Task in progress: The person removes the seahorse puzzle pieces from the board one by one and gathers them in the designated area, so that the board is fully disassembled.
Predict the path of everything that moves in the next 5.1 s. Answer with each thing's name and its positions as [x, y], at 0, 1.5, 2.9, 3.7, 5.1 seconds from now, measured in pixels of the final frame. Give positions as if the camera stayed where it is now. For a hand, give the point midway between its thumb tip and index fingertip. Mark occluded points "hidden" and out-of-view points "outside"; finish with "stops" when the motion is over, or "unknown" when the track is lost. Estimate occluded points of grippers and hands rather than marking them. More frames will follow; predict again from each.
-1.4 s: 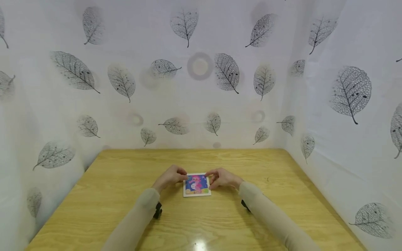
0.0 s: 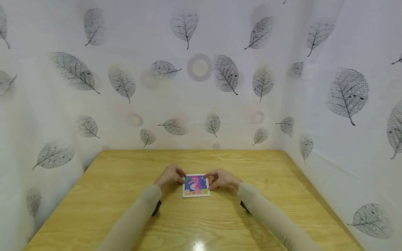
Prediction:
blue and teal corner puzzle piece: [188, 178] [188, 179] [187, 178] [187, 177] [172, 175]
left hand: [186, 180] [185, 181] [186, 179] [186, 176] [170, 175]
right hand: [206, 183] [202, 185] [196, 184] [202, 183] [204, 185]

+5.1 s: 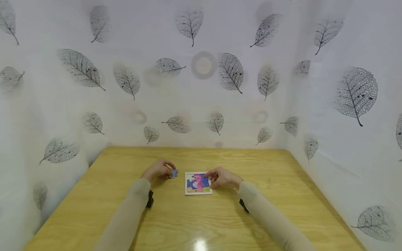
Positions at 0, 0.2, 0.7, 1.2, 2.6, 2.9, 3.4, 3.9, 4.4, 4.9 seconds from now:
blue and teal corner puzzle piece: [175, 173] [174, 173] [174, 175] [175, 176] [163, 174] [156, 173] [148, 172] stops
left hand: [173, 173] [173, 173] [171, 174] [174, 176] [163, 174] [156, 173] [147, 173] [148, 173] [161, 167] [176, 172]

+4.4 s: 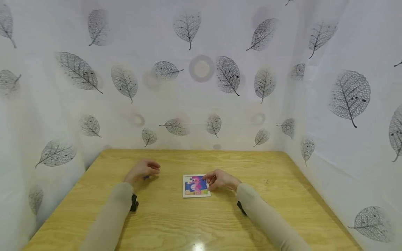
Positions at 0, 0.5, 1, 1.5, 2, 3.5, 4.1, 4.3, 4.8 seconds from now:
pink seahorse head puzzle piece: [196, 179] [196, 179] [196, 179] [196, 179] [196, 179] [196, 178] [196, 179] [195, 177] [195, 171]
left hand: [159, 170] [174, 174] [187, 178] [192, 180] [193, 180] [194, 180] [195, 182] [195, 181] [195, 173]

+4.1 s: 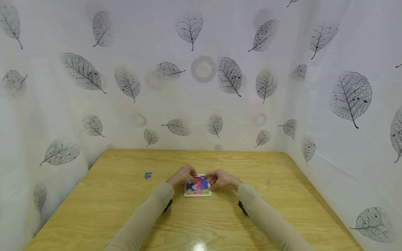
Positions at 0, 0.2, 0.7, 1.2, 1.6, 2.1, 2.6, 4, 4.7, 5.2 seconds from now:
pink seahorse head puzzle piece: [197, 178] [196, 177] [197, 171] [191, 165] [183, 164] [171, 164] [164, 171] [161, 173] stops
left hand: [196, 181] [196, 181] [196, 173] [192, 164] [182, 164] [169, 164] [162, 170] [159, 175] [161, 169] [173, 169]

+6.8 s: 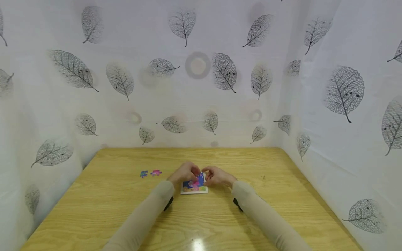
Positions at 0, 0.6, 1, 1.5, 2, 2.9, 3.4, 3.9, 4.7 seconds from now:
dark blue corner puzzle piece: [201, 176] [201, 175] [201, 175] [201, 176] [201, 176] [198, 173] [183, 169] [174, 168] [169, 171]
left hand: [198, 178] [199, 176] [199, 178] [200, 178] [201, 178] [198, 174] [182, 169] [173, 167] [169, 172]

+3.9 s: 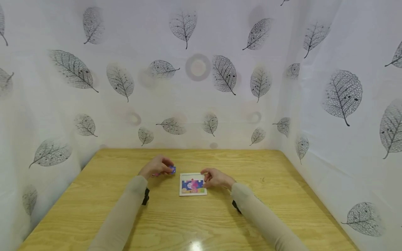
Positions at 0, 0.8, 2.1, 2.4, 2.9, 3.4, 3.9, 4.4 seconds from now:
left hand: [172, 169] [168, 173] [178, 175] [183, 181] [186, 185] stops

